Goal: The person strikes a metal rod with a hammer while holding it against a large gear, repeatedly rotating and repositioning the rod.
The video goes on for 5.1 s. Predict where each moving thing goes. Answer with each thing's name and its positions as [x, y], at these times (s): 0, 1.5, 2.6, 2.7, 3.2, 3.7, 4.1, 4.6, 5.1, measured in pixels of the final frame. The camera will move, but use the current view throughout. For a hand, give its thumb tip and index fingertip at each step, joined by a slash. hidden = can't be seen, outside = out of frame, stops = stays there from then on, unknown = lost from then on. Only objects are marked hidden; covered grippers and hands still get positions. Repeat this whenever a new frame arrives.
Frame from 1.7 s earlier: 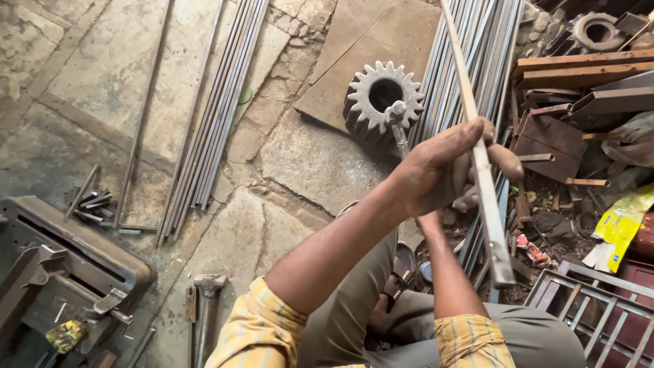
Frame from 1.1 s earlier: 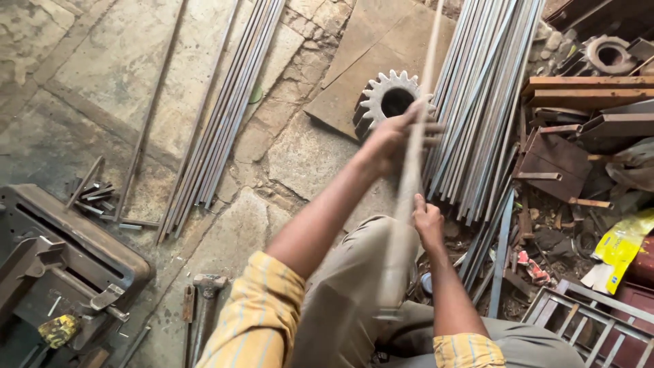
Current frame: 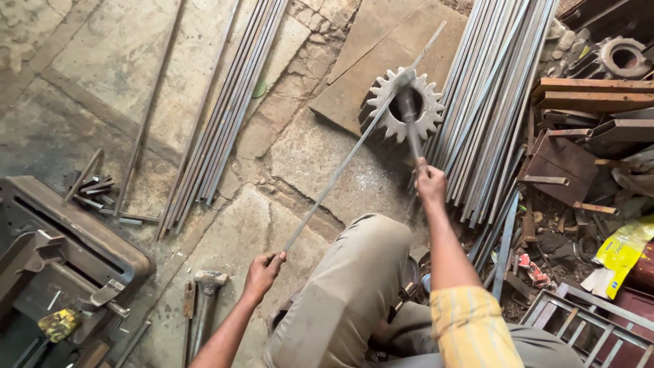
hammer with metal handle: [413, 133] [412, 161] [417, 156] [422, 164] [468, 126] [418, 117] [482, 68] [422, 159] [422, 160]
long square metal rod: [360, 143] [519, 160] [442, 153] [399, 157] [383, 101] [394, 88] [381, 108] [367, 140] [514, 161]
left hand: [284, 255]/[284, 264] [520, 245]/[553, 231] [415, 270]/[443, 265] [345, 280]/[356, 288] [318, 202]/[315, 201] [328, 185]/[324, 185] [302, 227]/[299, 227] [297, 261]/[295, 267] [524, 259]/[531, 276]
right hand: [425, 153]/[417, 171] [414, 188]/[414, 201] [423, 198]/[411, 217] [427, 200]/[414, 219] [461, 184]/[441, 194] [424, 149]/[418, 173] [458, 137]/[442, 151] [418, 189]/[422, 200] [436, 196]/[429, 213]

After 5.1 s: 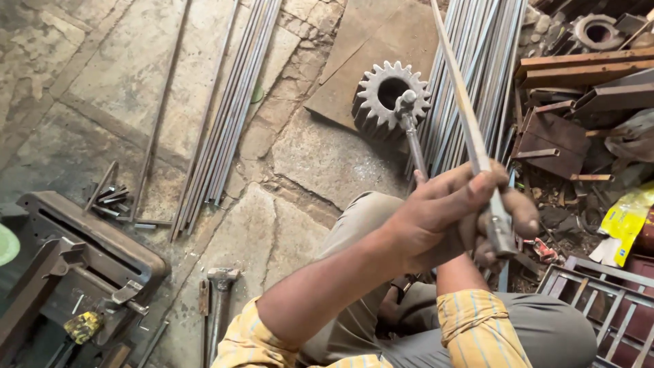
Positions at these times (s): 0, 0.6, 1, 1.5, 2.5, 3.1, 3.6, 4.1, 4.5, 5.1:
hammer with metal handle: [414, 143] [410, 140] [415, 144] [441, 92] [408, 125] [411, 147] [418, 144] [410, 146] [418, 149] [428, 89]
long square metal rod: [462, 94] [466, 83] [405, 91] [367, 107] [394, 70] [384, 101] [489, 75] [471, 78] [377, 119] [356, 143]
left hand: [480, 174]/[491, 193] [483, 162]/[502, 170] [377, 225]/[394, 227] [321, 203]/[325, 212] [358, 147]/[359, 156] [345, 207]/[349, 217] [502, 144]/[518, 183] [485, 142]/[512, 170] [336, 226]/[338, 245] [285, 271]/[281, 291]
right hand: [430, 175]/[427, 193] [426, 177]/[429, 193] [418, 172]/[420, 193] [438, 147]/[425, 161] [415, 146]/[414, 164] [412, 175]/[413, 195] [415, 177]/[416, 197] [426, 179]/[426, 200] [423, 178]/[417, 198] [421, 133]/[417, 146]

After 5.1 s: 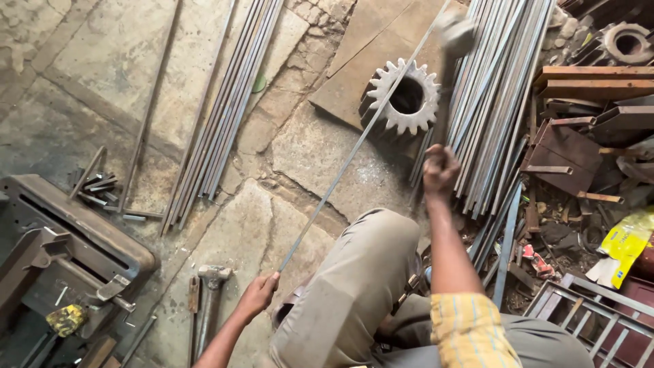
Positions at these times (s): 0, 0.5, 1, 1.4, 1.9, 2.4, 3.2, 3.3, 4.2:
hammer with metal handle: [446, 97] [495, 62] [430, 144] [421, 152] [426, 154] [425, 153] [457, 91] [423, 114] [412, 142]
long square metal rod: [360, 143] [384, 115] [385, 112] [464, 121] [553, 140] [469, 131] [358, 131] [362, 128] [343, 145]
left hand: [277, 273]/[271, 293] [317, 225]/[313, 242] [316, 223]/[314, 234] [437, 226]/[457, 240] [556, 219]/[572, 251] [455, 206]/[472, 228] [272, 238]/[269, 232] [270, 241]/[268, 229] [251, 282]/[245, 275]
right hand: [433, 145]/[426, 156] [469, 125]/[450, 135] [431, 176]/[422, 197] [422, 185]/[420, 206] [457, 192]/[450, 214] [427, 192]/[422, 213] [443, 149]/[431, 155] [428, 147]/[421, 160] [418, 174]/[412, 191]

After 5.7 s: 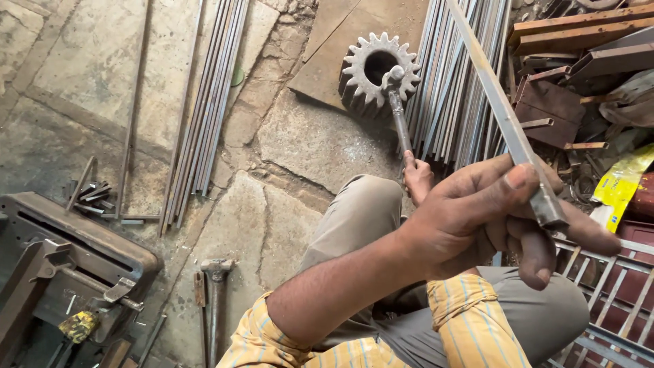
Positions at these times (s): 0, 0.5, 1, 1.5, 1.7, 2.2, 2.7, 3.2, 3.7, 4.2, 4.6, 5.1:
hammer with metal handle: [400, 121] [412, 126] [455, 49] [408, 64] [450, 31] [411, 103] [399, 122] [399, 117] [395, 112] [394, 112] [392, 110] [401, 119]
long square metal rod: [490, 87] [371, 99] [361, 77] [374, 43] [378, 38] [393, 23] [364, 59] [445, 48] [470, 42] [477, 41] [415, 49] [372, 48]
left hand: [508, 169]/[532, 201] [331, 218]/[330, 232] [323, 171]/[320, 175] [342, 132]/[341, 140] [348, 117]/[350, 128] [362, 94]/[361, 108] [316, 188]/[316, 204] [460, 163]/[488, 114] [493, 130]/[519, 163] [495, 122]/[519, 168] [409, 157]/[435, 180] [318, 178]/[319, 191]
right hand: [408, 152]/[404, 173] [419, 155]/[411, 175] [435, 111]/[424, 121] [414, 115]/[407, 131] [435, 95]/[424, 108] [413, 138]/[408, 156] [403, 156]/[402, 174] [408, 151]/[408, 169] [401, 143]/[399, 164] [400, 144]/[399, 166] [399, 150]/[401, 165] [408, 148]/[400, 170]

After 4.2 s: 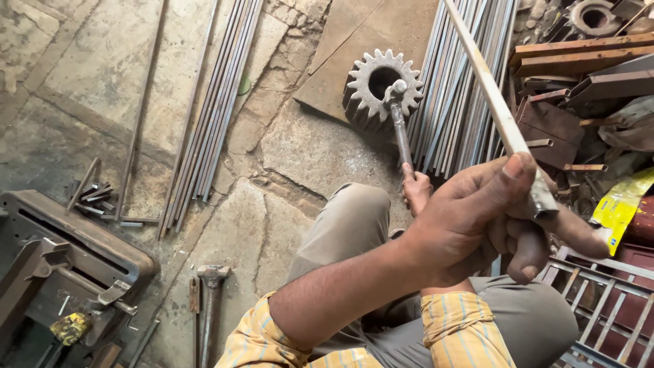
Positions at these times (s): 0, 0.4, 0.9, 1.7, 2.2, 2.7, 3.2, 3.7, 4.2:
hammer with metal handle: [401, 133] [399, 130] [408, 139] [419, 116] [410, 139] [409, 141] [406, 140] [408, 138] [416, 125]
long square metal rod: [488, 84] [427, 83] [381, 70] [394, 57] [385, 114] [488, 78] [487, 78] [465, 84] [350, 121]
left hand: [505, 161]/[527, 206] [418, 185]/[443, 209] [323, 193]/[324, 206] [345, 162]/[346, 174] [340, 230]/[345, 238] [501, 146]/[519, 175] [504, 133]/[515, 171] [468, 134]/[504, 161] [307, 203]/[307, 213]
right hand: [405, 164]/[404, 185] [404, 170]/[406, 184] [413, 168]/[404, 189] [413, 155]/[413, 174] [412, 170]/[414, 190] [417, 169]/[409, 187] [413, 169]/[408, 189] [412, 170]/[408, 191] [423, 160]/[413, 181]

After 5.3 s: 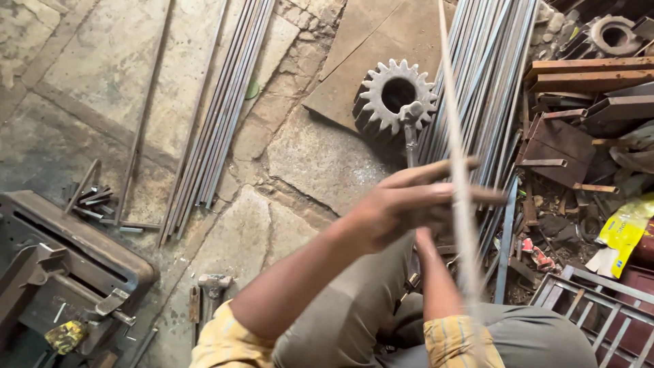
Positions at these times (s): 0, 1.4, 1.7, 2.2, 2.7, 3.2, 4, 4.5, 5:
hammer with metal handle: [412, 148] [413, 133] [428, 138] [407, 111] [479, 41] [419, 124] [424, 132] [430, 140] [426, 141]
long square metal rod: [453, 123] [437, 119] [370, 107] [358, 122] [302, 213] [287, 201] [109, 100] stops
long square metal rod: [198, 103] [198, 103] [198, 103] [198, 103] [198, 103] [198, 103] [198, 103] [190, 72] [230, 81]
left hand: [444, 185]/[479, 163] [424, 137]/[448, 153] [320, 201]/[322, 210] [289, 241]/[290, 249] [224, 327]/[222, 331] [232, 330]/[230, 336] [182, 154]/[169, 150] [181, 172]/[172, 174] [228, 201]/[229, 205]
right hand: [409, 188]/[404, 208] [420, 182]/[411, 200] [430, 174]/[419, 193] [413, 141]/[413, 160] [457, 102]/[442, 120] [421, 153]/[419, 176] [428, 167]/[429, 187] [432, 173]/[433, 193] [425, 169]/[431, 189]

